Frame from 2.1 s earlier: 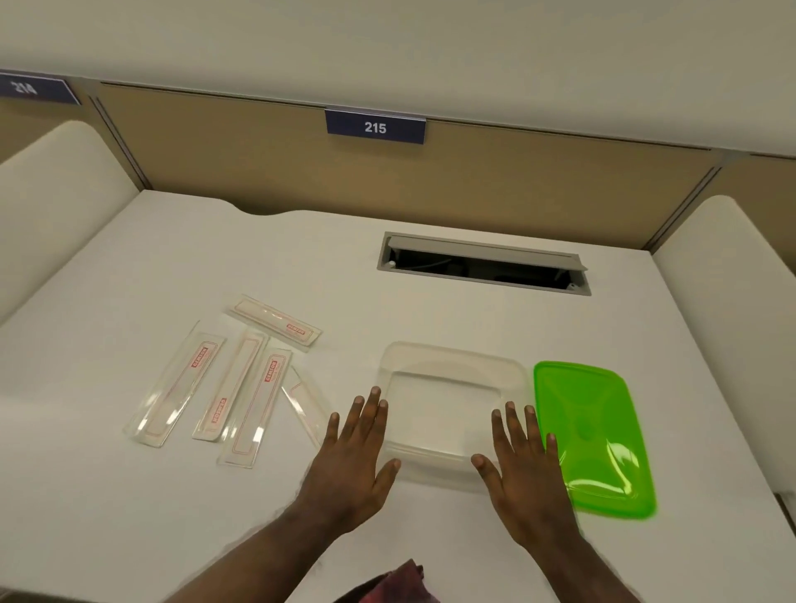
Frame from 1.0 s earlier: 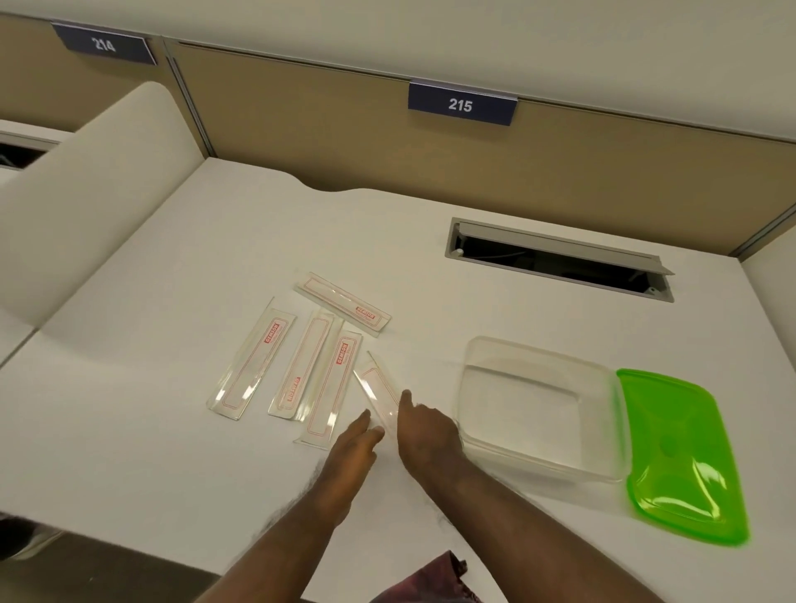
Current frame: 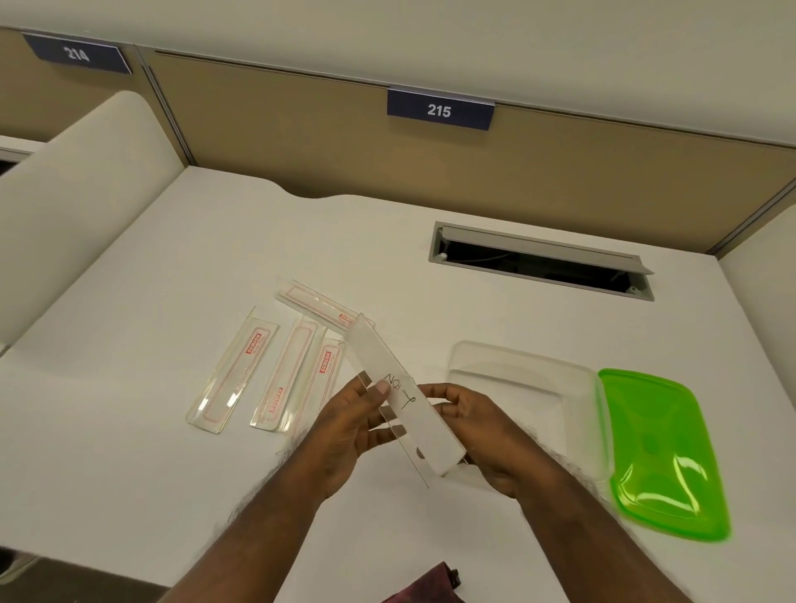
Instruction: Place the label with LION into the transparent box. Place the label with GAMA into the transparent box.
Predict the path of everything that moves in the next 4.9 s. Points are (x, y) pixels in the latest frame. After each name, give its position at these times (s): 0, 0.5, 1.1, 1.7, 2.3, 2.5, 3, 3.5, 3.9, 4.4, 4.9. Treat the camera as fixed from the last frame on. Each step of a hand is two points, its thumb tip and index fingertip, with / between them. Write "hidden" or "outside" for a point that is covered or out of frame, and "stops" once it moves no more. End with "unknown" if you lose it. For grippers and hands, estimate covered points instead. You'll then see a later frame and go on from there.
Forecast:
clear label holder marked LION: (403, 398) (419, 391) (454, 434) (494, 386) (529, 398) (531, 413) (517, 432) (508, 449) stops
left hand: (392, 383)/(397, 367) (426, 376)/(429, 360) (469, 407)/(478, 401) (408, 371)/(428, 350) (457, 381)/(471, 361) (472, 401)/(479, 379) (472, 416)/(471, 388) (455, 410)/(460, 405) (489, 398)/(474, 397) (312, 377)/(315, 365) (278, 433)/(290, 413)
right hand: (419, 407)/(412, 391) (531, 380)/(491, 374) (524, 397)/(509, 383) (592, 387)/(560, 368) (606, 409)/(602, 385) (599, 429)/(597, 405) (569, 434)/(568, 414) (564, 437)/(567, 434) (531, 410)/(539, 410) (383, 375)/(372, 364) (287, 430)/(299, 423)

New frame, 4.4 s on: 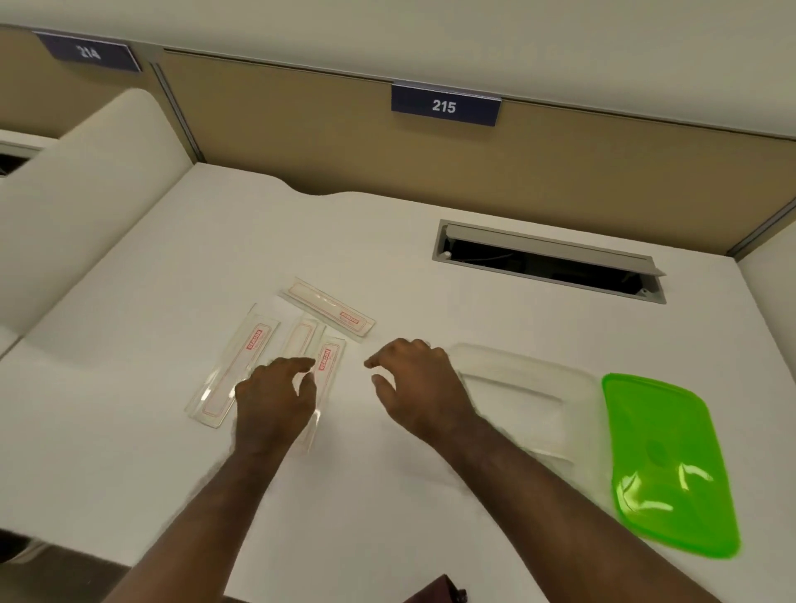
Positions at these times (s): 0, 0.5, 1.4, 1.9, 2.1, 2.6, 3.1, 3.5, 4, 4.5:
clear label holder marked GAMA: (321, 383) (301, 380) (363, 359) (460, 377) (510, 357) (624, 316) (646, 325) (540, 383) (524, 412) (515, 414)
left hand: (307, 375)/(310, 363) (272, 430)/(285, 411) (327, 381)/(330, 333) (392, 366)/(405, 323) (426, 351)/(432, 316) (500, 282)/(488, 277) (522, 300)/(500, 285) (488, 374)/(478, 348) (458, 385)/(459, 385) (465, 391)/(464, 387)
right hand: (375, 375)/(366, 363) (281, 427)/(295, 420) (411, 369)/(395, 373) (545, 360)/(510, 361) (631, 321)/(566, 332) (730, 328)/(676, 311) (747, 346)/(694, 319) (596, 404)/(594, 377) (563, 423)/(574, 413) (548, 421)/(561, 412)

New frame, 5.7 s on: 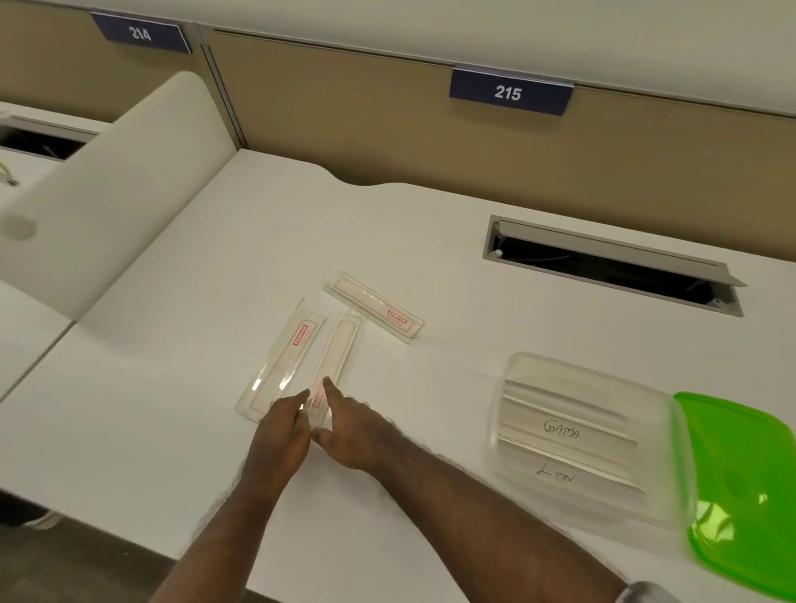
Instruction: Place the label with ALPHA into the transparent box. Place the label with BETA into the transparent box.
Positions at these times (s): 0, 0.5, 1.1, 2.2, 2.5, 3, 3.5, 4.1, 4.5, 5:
clear label holder marked ALPHA: (333, 367) (331, 354) (428, 379) (736, 394) (776, 401) (695, 429) (599, 456) (580, 478) (570, 473) (570, 473)
left hand: (296, 413)/(308, 390) (314, 396)/(327, 393) (354, 382)/(380, 388) (550, 352)/(559, 336) (578, 344)/(578, 332) (564, 388)/(570, 362) (532, 431)/(522, 401) (518, 437)/(514, 428) (500, 384)/(497, 365) (297, 367)/(278, 342)
right hand: (308, 432)/(324, 378) (330, 427)/(327, 374) (472, 377)/(461, 320) (792, 401)/(738, 377) outside/(782, 381) (767, 451)/(746, 420) (646, 472)/(646, 450) (619, 491)/(640, 461) (571, 395)/(586, 346) (347, 387)/(353, 334)

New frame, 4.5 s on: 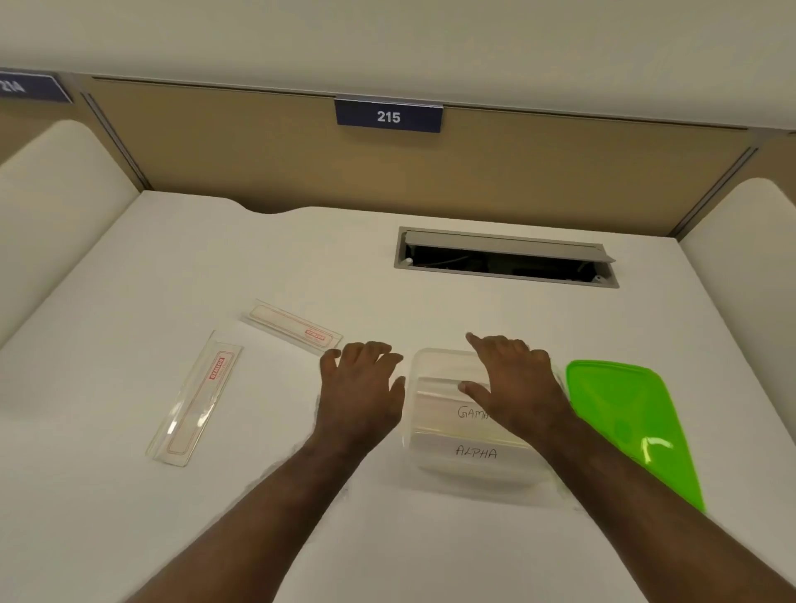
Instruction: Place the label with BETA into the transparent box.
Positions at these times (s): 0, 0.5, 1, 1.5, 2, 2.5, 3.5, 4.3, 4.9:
clear label holder marked BETA: (197, 400) (197, 400) (190, 385) (216, 371) (343, 384) (488, 370) (511, 382) (484, 414) (482, 411)
left hand: (397, 381)/(395, 364) (203, 401)/(182, 379) (152, 419)/(174, 431) (205, 401)/(224, 406) (283, 393)/(301, 353) (404, 367)/(408, 339) (440, 371)/(435, 352) (425, 400)/(424, 392) (374, 345)/(380, 324)
right hand: (461, 379)/(471, 333) (256, 411)/(258, 358) (174, 445)/(190, 424) (226, 411)/(232, 400) (414, 381)/(391, 377) (584, 340)/(539, 345) (574, 394)/(562, 371) (533, 412)/(534, 405) (470, 347)/(466, 332)

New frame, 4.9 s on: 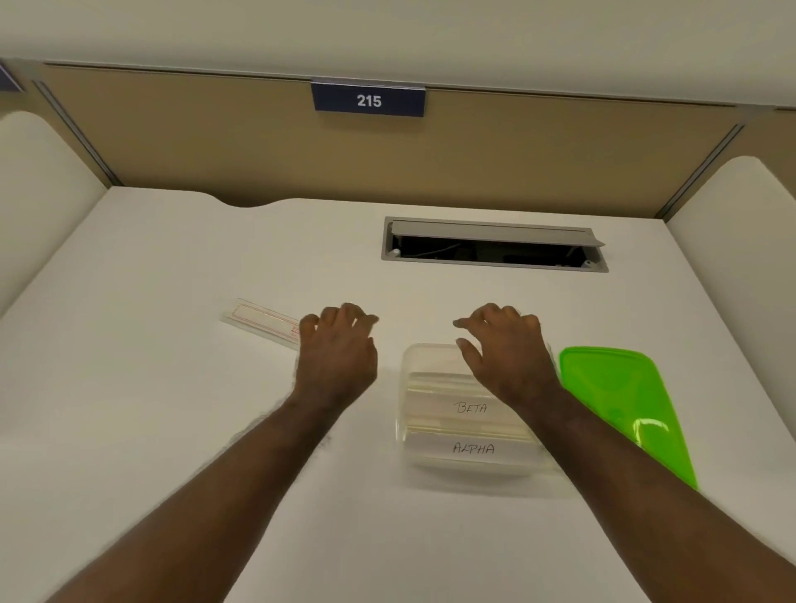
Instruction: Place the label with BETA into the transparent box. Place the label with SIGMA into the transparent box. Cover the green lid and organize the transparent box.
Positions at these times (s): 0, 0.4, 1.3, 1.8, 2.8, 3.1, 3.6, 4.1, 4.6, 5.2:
clear label holder marked SIGMA: (266, 322) (266, 322) (271, 321) (350, 344) (500, 372) (482, 399) (483, 404) stops
green plastic lid: (626, 410) (626, 410) (626, 410) (626, 410) (626, 410) (626, 410) (626, 410) (626, 410) (631, 424) (687, 384)
left hand: (363, 343)/(369, 320) (242, 344)/(243, 311) (249, 353)/(242, 303) (297, 345)/(303, 310) (443, 365)/(437, 341) (434, 392)/(426, 372) (440, 390)/(431, 374) (629, 480)/(638, 468) (597, 521)/(610, 518) (620, 420)/(617, 420)
right hand: (463, 340)/(459, 325) (326, 341)/(324, 316) (304, 322)/(299, 336) (416, 326)/(395, 330) (553, 367)/(549, 350) (526, 395)/(526, 381) (517, 388)/(527, 375) (685, 477)/(704, 457) (704, 481)/(695, 476) (741, 391)/(748, 375)

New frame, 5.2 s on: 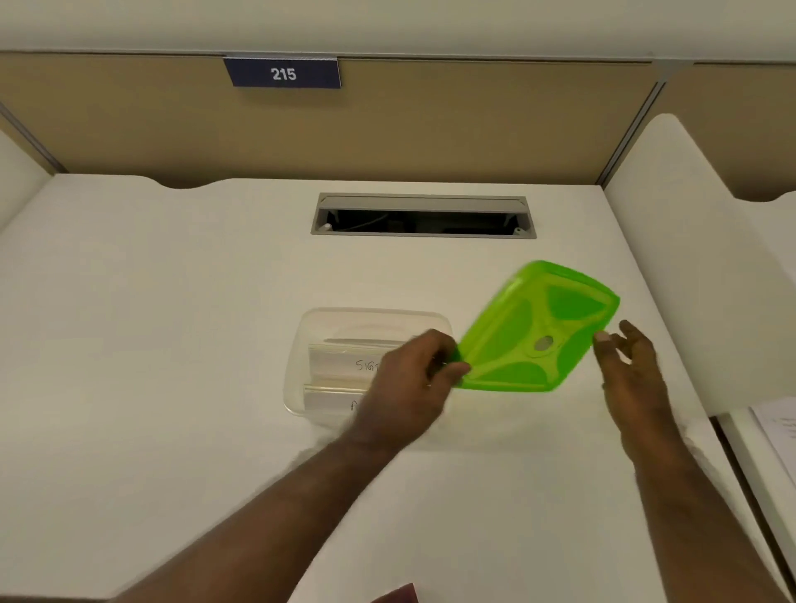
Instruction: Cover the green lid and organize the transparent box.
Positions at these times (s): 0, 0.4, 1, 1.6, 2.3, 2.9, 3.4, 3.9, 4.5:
green plastic lid: (537, 329) (389, 345) (377, 364) stops
left hand: (461, 363)/(455, 362) (301, 366)/(298, 373) (294, 380)/(282, 377) (293, 387)/(293, 392) (296, 359)/(298, 363) (312, 313)/(307, 325) (308, 308)/(305, 323) (289, 397)/(293, 405) (288, 400)/(292, 411)
right hand: (601, 336)/(616, 322) (456, 344)/(474, 329) (434, 355)/(454, 340) (434, 393)/(445, 393) (446, 372)/(452, 377) (438, 321)/(440, 329) (438, 317)/(437, 328) (439, 413)/(446, 408) (442, 381)/(450, 380)

